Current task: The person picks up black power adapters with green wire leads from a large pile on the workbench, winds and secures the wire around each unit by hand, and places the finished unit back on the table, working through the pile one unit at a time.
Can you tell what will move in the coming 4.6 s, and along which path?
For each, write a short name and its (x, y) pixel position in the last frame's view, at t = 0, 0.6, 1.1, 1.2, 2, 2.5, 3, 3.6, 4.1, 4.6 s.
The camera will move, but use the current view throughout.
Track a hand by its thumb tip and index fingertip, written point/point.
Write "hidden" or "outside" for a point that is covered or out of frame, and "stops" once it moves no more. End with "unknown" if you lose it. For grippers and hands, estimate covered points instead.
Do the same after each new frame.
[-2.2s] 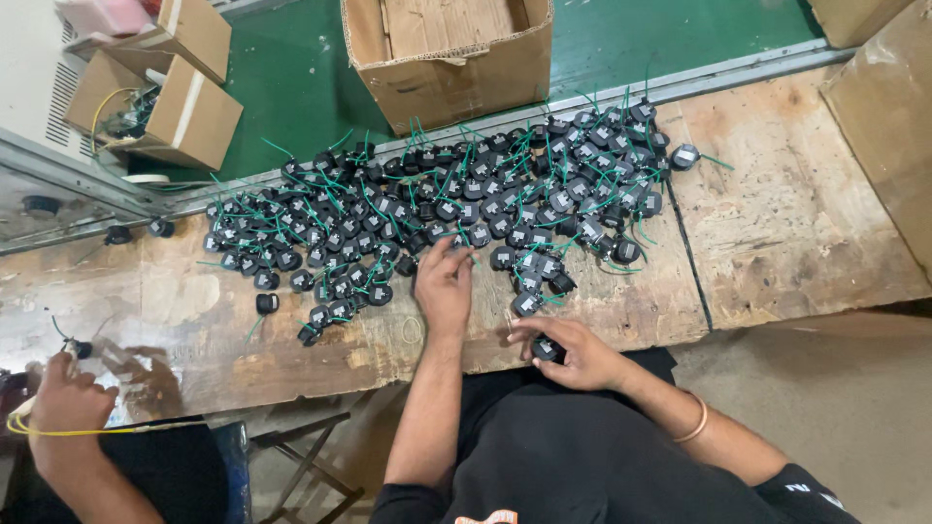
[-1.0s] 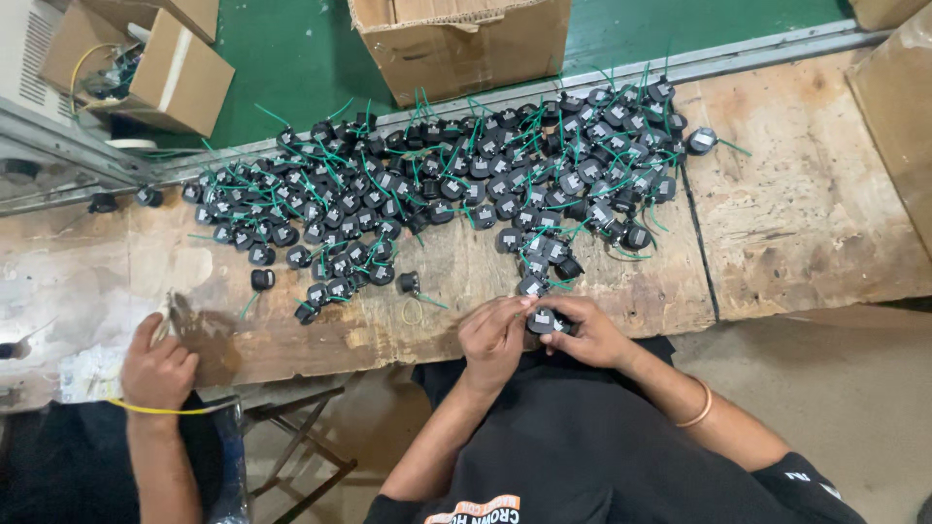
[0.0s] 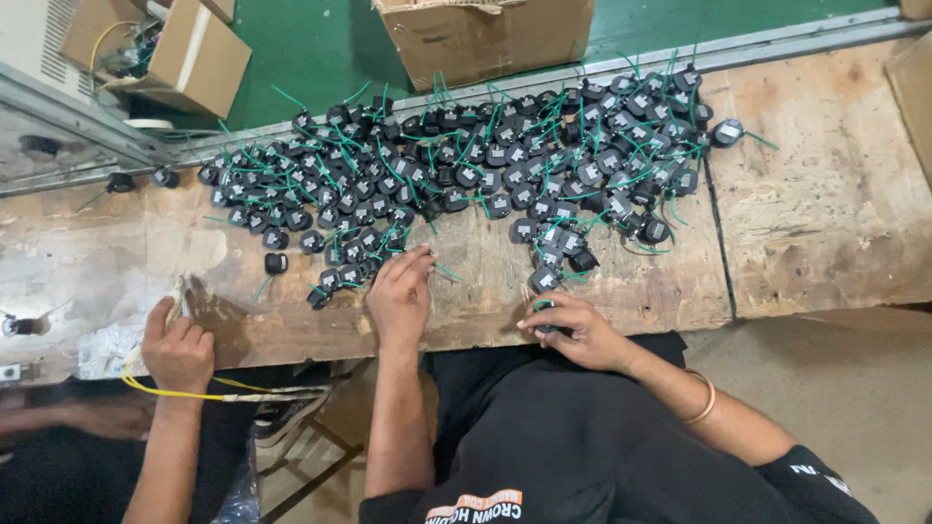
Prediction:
black adapter with green wire: (418, 266) (556, 316) (551, 329) (548, 327) (582, 340) (597, 324) (587, 324) (577, 336) (618, 298) (609, 303)
black adapter with green wire: hidden hidden hidden hidden hidden hidden (535, 325) (540, 325) (577, 285) (576, 289)
black adapter with green wire: (401, 257) (401, 257) (401, 257) (401, 257) (401, 257) (421, 256) (417, 269) (417, 269) (418, 260) (560, 315)
left hand: (425, 267)/(431, 256) (535, 301)/(540, 292) (540, 321)/(527, 311) (537, 321)/(525, 312) (409, 265)/(395, 255) (409, 248)/(404, 242) (513, 299)/(510, 293) (543, 312)/(520, 315) (426, 260)/(423, 244) (547, 306)/(549, 298)
right hand: (544, 334)/(524, 324) (543, 335)/(537, 302) (532, 344)/(533, 316) (532, 342)/(536, 312) (545, 352)/(551, 330) (556, 346)/(558, 325) (556, 350)/(541, 297) (530, 344)/(538, 310) (589, 311)/(565, 278) (571, 319)/(559, 288)

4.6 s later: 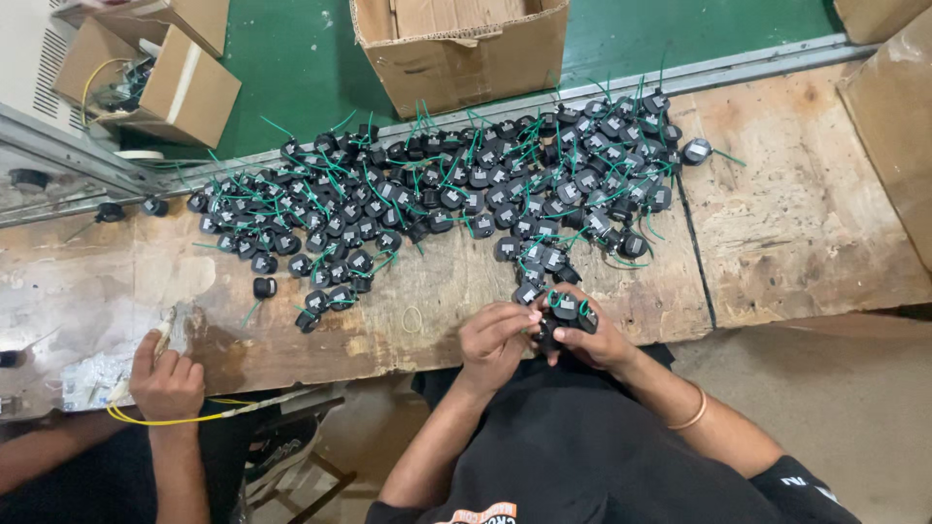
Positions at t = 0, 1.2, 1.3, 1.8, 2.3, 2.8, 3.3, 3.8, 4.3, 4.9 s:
black adapter with green wire: (526, 294) (526, 294) (526, 294) (523, 289) (521, 276) stops
black adapter with green wire: hidden hidden hidden hidden hidden (517, 256) (483, 266) (542, 334) (541, 341) (546, 335)
black adapter with green wire: (507, 249) (507, 249) (507, 249) (507, 249) (507, 249) (507, 249) (491, 243) (486, 256) (486, 256) (505, 312)
left hand: (533, 323)/(535, 316) (522, 311)/(533, 275) (532, 319)/(536, 282) (519, 297)/(521, 277) (504, 275)/(512, 265) (494, 264)/(497, 257) (469, 262)/(475, 247) (538, 316)/(541, 309) (510, 317)/(500, 313) (486, 301)/(462, 279)
right hand: (558, 336)/(546, 306) outside outside (525, 367)/(512, 358) (531, 337)/(518, 313) (534, 340)/(519, 324) (535, 337)/(520, 318) (535, 349)/(527, 325) (528, 354)/(523, 334) (531, 354)/(521, 306)

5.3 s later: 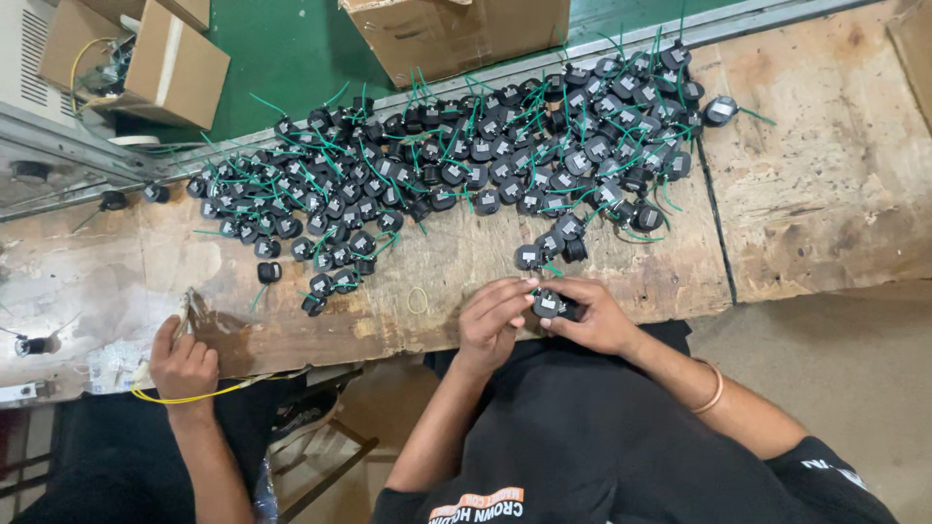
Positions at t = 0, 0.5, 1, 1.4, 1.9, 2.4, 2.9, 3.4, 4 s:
black adapter with green wire: (529, 256) (529, 256) (529, 256) (529, 256) (529, 256) (529, 256) (525, 264) (544, 321) (547, 316)
black adapter with green wire: (548, 304) (554, 306) (565, 293) hidden hidden hidden hidden hidden hidden
black adapter with green wire: (486, 201) (486, 201) (515, 279) (540, 331) (541, 329) (558, 332) (566, 346) (561, 330) (569, 324)
left hand: (527, 308)/(523, 298) (496, 235)/(486, 221) (529, 292)/(500, 259) (530, 316)/(525, 301) (531, 347)/(527, 329) (508, 307)/(498, 300) (526, 280)/(528, 269) (548, 314)/(543, 300) (546, 309)/(521, 306)
right hand: (547, 322)/(538, 289) (544, 323)/(544, 293) (549, 312)/(541, 274) (537, 339)/(527, 309) (534, 343)/(526, 311) (529, 345)/(543, 325) (543, 373)/(558, 342) (537, 338)/(536, 301) (540, 324)/(543, 299)

